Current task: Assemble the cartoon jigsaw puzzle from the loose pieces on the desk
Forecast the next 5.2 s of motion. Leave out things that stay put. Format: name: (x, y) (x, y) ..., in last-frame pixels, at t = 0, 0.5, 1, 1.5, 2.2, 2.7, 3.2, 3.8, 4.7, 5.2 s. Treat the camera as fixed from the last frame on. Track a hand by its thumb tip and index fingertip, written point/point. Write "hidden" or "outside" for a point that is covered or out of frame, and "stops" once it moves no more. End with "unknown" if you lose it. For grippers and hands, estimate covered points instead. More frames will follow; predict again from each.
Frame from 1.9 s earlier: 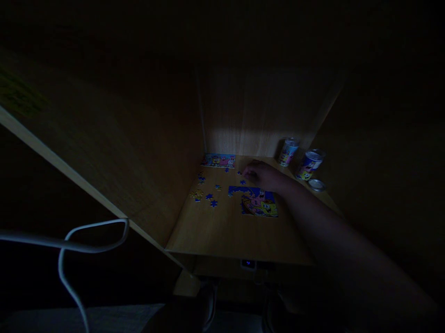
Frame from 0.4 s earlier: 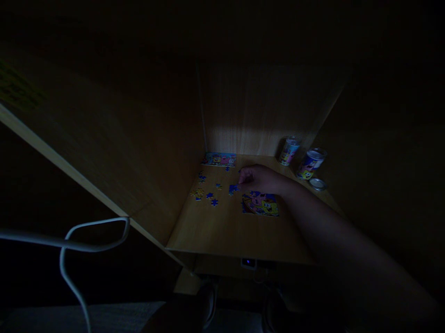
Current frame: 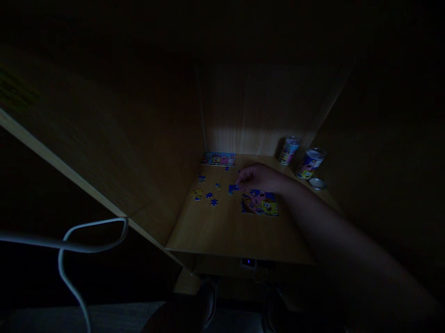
small blue jigsaw piece: (227, 168) (227, 168) (227, 168) (227, 168) (227, 168) (227, 168) (227, 168) (227, 168) (228, 169) (237, 176)
right hand: (239, 188)/(237, 187) (238, 191)/(237, 191) (236, 191)/(234, 191) (235, 190)/(234, 192) (236, 193)/(234, 193) (242, 183)/(237, 185) (237, 190)/(236, 192) (247, 167)/(245, 171) (228, 179)/(224, 171) (236, 180)/(235, 179)

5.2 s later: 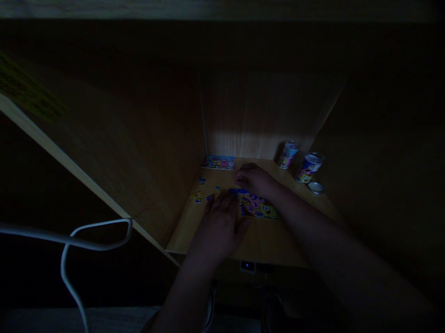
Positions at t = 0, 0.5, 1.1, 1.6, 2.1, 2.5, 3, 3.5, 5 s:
small blue jigsaw piece: (237, 179) (241, 181) (242, 181) (242, 182) (244, 181) (246, 183) (245, 180) (247, 191) (245, 191)
left hand: (249, 220)/(242, 201) (248, 219)/(241, 201) (248, 220)/(241, 201) (249, 219)/(242, 201) (247, 219)/(242, 201) (248, 219)/(243, 201) (251, 224)/(255, 212) (252, 224)/(256, 212) (251, 223)/(252, 206)
right hand: (237, 183)/(236, 183) (243, 178)/(236, 178) (243, 183)/(243, 183) (244, 183)/(244, 185) (245, 182)/(242, 182) (244, 180)/(246, 180) (246, 182)/(247, 181) (249, 195)/(247, 193) (260, 169)/(259, 168)

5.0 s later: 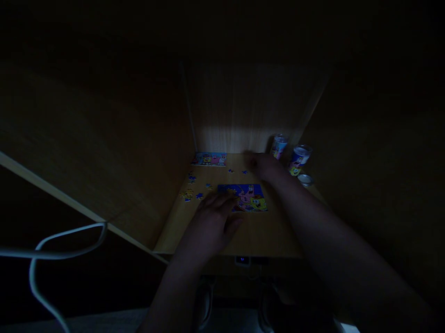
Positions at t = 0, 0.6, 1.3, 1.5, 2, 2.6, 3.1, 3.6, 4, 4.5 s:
blue patterned jigsaw piece: (245, 172) (244, 173) (241, 175) (241, 176) (241, 179) (239, 180) (235, 178) (229, 186) (229, 189) (230, 190)
left hand: (240, 219)/(241, 202) (225, 204)/(218, 190) (229, 211)/(226, 215) (230, 212)/(226, 217) stops
right hand: (250, 164)/(249, 163) (242, 174)/(245, 172) (243, 173)/(241, 175) (241, 178)/(242, 176) (242, 181)/(242, 178) (242, 182)/(239, 181) (239, 182)/(237, 179) (232, 184)/(227, 186) (232, 188)/(225, 189) (233, 190)/(230, 191)

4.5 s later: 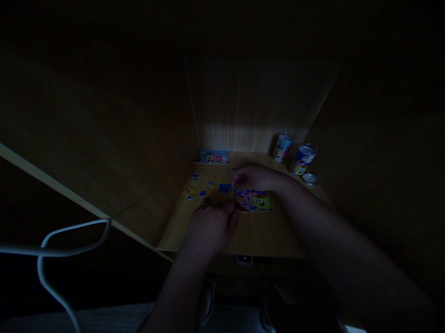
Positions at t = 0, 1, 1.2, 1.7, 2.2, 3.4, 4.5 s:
left hand: (234, 212)/(230, 216) (234, 213)/(230, 216) (235, 212)/(230, 216) (236, 214)/(232, 218) (233, 236)/(234, 237) (222, 229)/(208, 202) (242, 216)/(232, 196)
right hand: (236, 188)/(233, 190) (236, 188)/(233, 187) (234, 188)/(231, 186) (238, 171)/(238, 172) (246, 172)/(246, 173) stops

